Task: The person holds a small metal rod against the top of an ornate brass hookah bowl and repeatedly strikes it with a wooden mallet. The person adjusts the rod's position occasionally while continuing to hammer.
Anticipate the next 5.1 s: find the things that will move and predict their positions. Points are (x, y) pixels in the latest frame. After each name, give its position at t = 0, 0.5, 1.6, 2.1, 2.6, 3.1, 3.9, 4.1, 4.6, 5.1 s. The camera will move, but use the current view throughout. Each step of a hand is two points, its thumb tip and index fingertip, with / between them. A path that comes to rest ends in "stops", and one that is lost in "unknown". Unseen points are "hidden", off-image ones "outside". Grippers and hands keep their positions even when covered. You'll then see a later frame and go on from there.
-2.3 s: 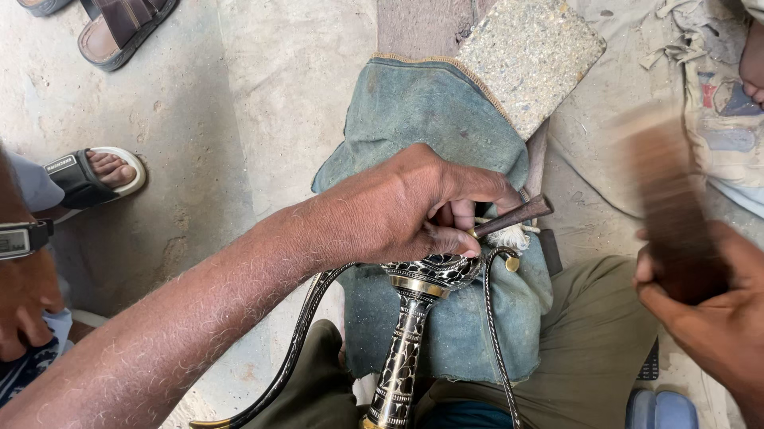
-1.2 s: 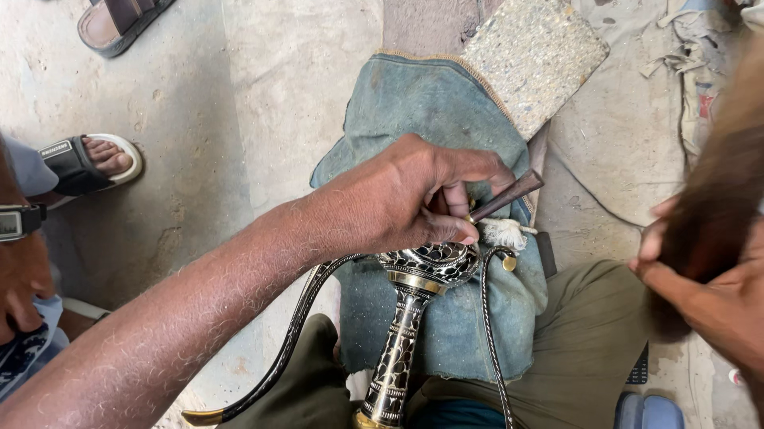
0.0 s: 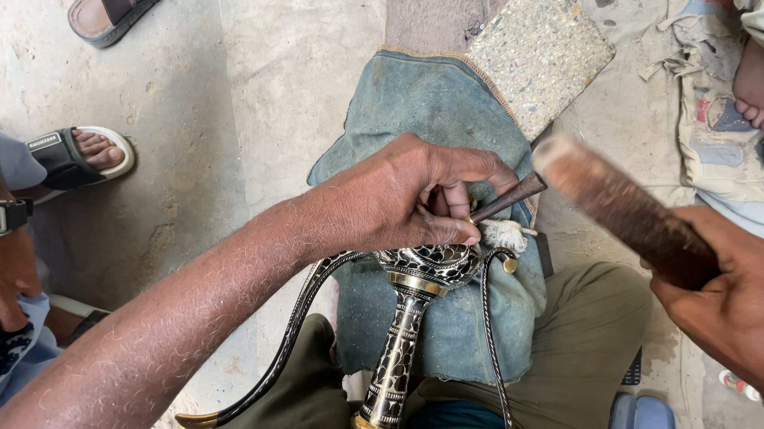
small metal chisel rod: (503, 203) (504, 201) (496, 198) (492, 193) (489, 193) (489, 193) (491, 197) (482, 185) (415, 169) (425, 161)
dark wooden mallet stick: (639, 220) (725, 319) (756, 153) (651, 185) (640, 179) (690, 139) (738, 158) (760, 203) (637, 128) (576, 62)
left hand: (479, 241)/(516, 183) (487, 242)/(512, 195) (482, 240)/(497, 191) (481, 235)/(496, 175) (481, 234)/(496, 173) (483, 232)/(497, 164) (482, 236)/(498, 173) (478, 224)/(496, 173) (432, 197)/(416, 167) (438, 197)/(422, 152)
right hand: (642, 269)/(651, 227) (646, 305)/(665, 264) (673, 238)/(694, 215) (682, 238)/(674, 176) (671, 247)/(650, 182) (678, 238)/(685, 166) (698, 268)/(684, 192) (653, 293)/(674, 220) (608, 228)/(626, 160) (625, 138)/(592, 52)

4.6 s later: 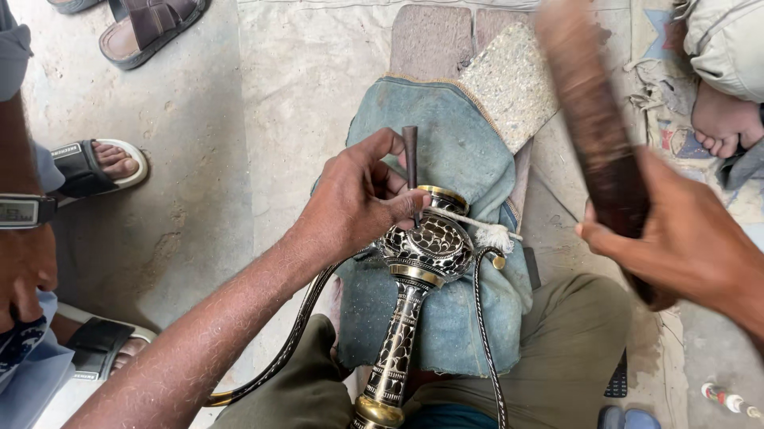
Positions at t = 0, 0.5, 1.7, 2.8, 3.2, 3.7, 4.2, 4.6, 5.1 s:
small metal chisel rod: (412, 173) (420, 167) (430, 167) (441, 172) (442, 175) (443, 178) (394, 185) (408, 187) (410, 187)
dark wooden mallet stick: (600, 143) (547, 87) (529, 124) (627, 121) (625, 129) (600, 185) (607, 112) (552, 93) (522, 103)
left hand: (427, 197)/(412, 171) (432, 198)/(418, 159) (432, 199)/(432, 148) (443, 203)/(451, 155) (443, 206)/(454, 153) (441, 210)/(455, 154) (417, 211)/(392, 200) (425, 213)/(402, 205) (427, 214)/(402, 205)
right hand: (580, 229)/(593, 170) (591, 151)/(559, 79) (576, 176)/(542, 107) (615, 215)/(616, 140) (610, 222)/(610, 157) (622, 237)/(621, 189) (613, 194)/(613, 147) (613, 120)/(565, 77) (592, 142)/(536, 84)

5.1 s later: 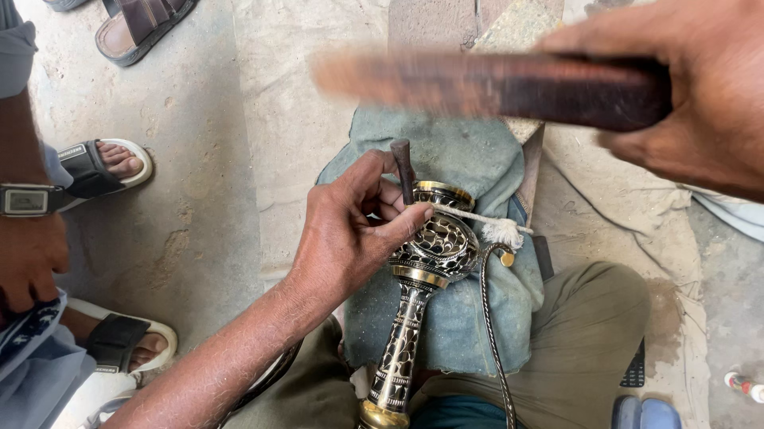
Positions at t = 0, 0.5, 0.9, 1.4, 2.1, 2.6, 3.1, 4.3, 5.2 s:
small metal chisel rod: (406, 181) (412, 181) (411, 181) (418, 179) (420, 179) (419, 151) (463, 181) (435, 174) (491, 205)
dark wooden mallet stick: (525, 88) (569, 65) (557, 68) (526, 127) (513, 98) (658, 108) (704, 154) (614, 210) (732, 232)
left hand: (424, 210)/(398, 201) (425, 212)/(415, 173) (424, 212)/(415, 168) (430, 213)/(422, 173) (431, 214)/(425, 175) (425, 192)/(432, 139) (452, 214)/(485, 159) (437, 208)/(451, 153) (475, 247)/(493, 194)
right hand: (601, 131)/(541, 68) (580, 136)/(531, 62) (575, 142)/(524, 73) (579, 159)/(529, 98) (565, 164)/(521, 96) (593, 207)/(615, 185) (638, 236)/(659, 197) (610, 256)/(626, 222) (645, 286)/(676, 240)

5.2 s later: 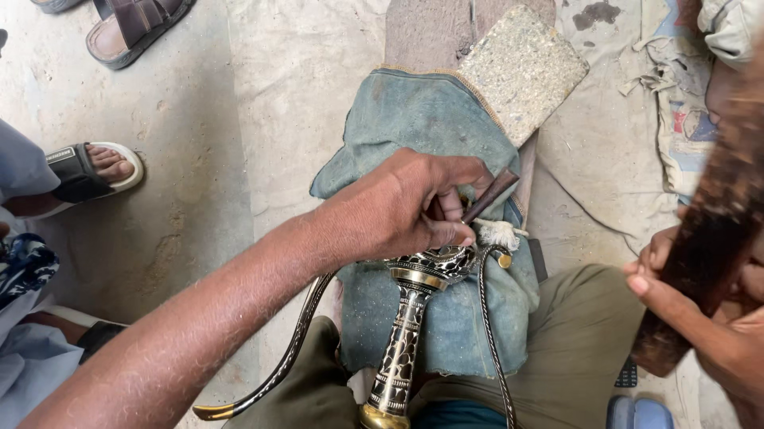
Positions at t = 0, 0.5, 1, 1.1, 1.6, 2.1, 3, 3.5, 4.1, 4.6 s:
small metal chisel rod: (483, 200) (500, 219) (503, 225) (502, 222) (506, 222) (503, 217) (503, 214) (502, 218) (503, 224) (479, 205)
dark wooden mallet stick: (710, 226) (688, 246) (627, 248) (703, 247) (671, 248) (641, 239) (699, 224) (626, 249) (617, 255) (704, 328)
left hand: (468, 242)/(485, 190) (475, 255)/(512, 205) (483, 255)/(521, 203) (475, 256)/(512, 207) (469, 254)/(508, 210) (482, 247)/(518, 201) (476, 242)/(517, 189) (474, 248)/(520, 196) (473, 252)/(525, 197) (461, 243)/(488, 180)
right hand: (630, 280)/(659, 235) (616, 305)/(629, 277) (625, 310)/(628, 278) (628, 302)/(639, 268) (626, 303)/(636, 274) (637, 305)/(637, 278) (631, 301)/(645, 266) (630, 301)/(640, 267) (617, 306)/(631, 278) (615, 323)/(668, 294)

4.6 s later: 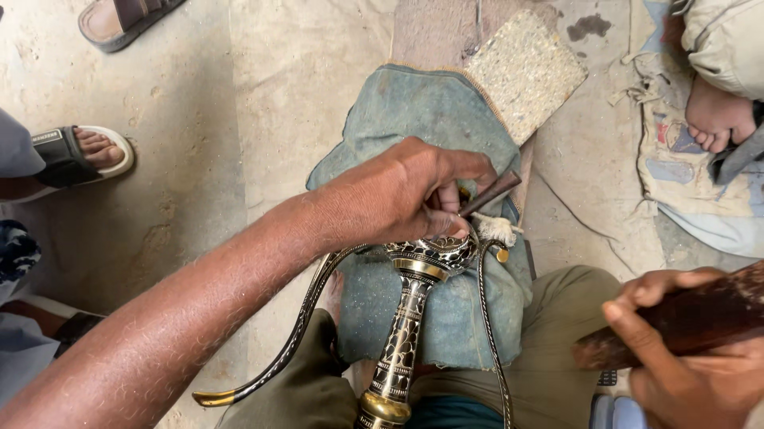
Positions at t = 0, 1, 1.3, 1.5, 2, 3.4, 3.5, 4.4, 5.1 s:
small metal chisel rod: (483, 199) (490, 206) (488, 208) (489, 207) (494, 211) (484, 185) (491, 178) (493, 200) (483, 157)
dark wooden mallet stick: (692, 319) (603, 240) (641, 226) (624, 234) (681, 238) (631, 220) (702, 244) (689, 196) (688, 371)
left hand: (466, 235)/(492, 175) (462, 241)/(503, 187) (464, 239)/(508, 186) (465, 240)/(509, 189) (467, 242)/(511, 189) (466, 220)/(493, 169) (479, 215)/(494, 164) (479, 236)/(503, 184) (479, 192)/(483, 153)
right hand: (609, 317)/(659, 288) (602, 291)/(611, 263) (602, 292)/(613, 266) (600, 290)/(610, 265) (594, 289)/(606, 259) (583, 280)/(606, 251) (606, 284)/(630, 254) (618, 264)/(621, 232) (602, 351)/(640, 326)

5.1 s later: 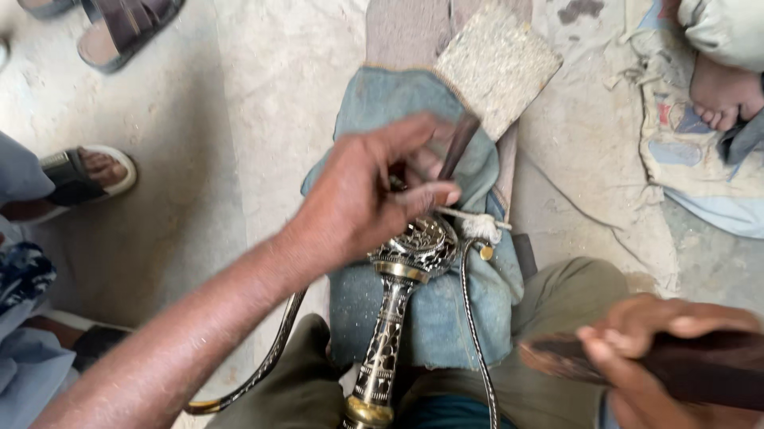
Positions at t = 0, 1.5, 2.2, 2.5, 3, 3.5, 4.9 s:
small metal chisel rod: (454, 155) (427, 170) (432, 164) (433, 159) (434, 166) (438, 163) (445, 172)
dark wooden mallet stick: (680, 367) (595, 55) (576, 87) (527, 121) (525, 83) (527, 94) (599, 136)
left hand: (452, 191)/(454, 151) (443, 199)/(425, 171) (442, 196)/(433, 158) (441, 192)/(433, 151) (441, 196)/(435, 160) (443, 196)/(438, 157) (447, 208)/(443, 173)
right hand: (592, 348)/(630, 320) (592, 119)/(582, 51) (575, 143)/(567, 64) (591, 178)/(544, 113) (554, 147)/(535, 70) (576, 163)/(555, 104) (575, 185)/(562, 128)

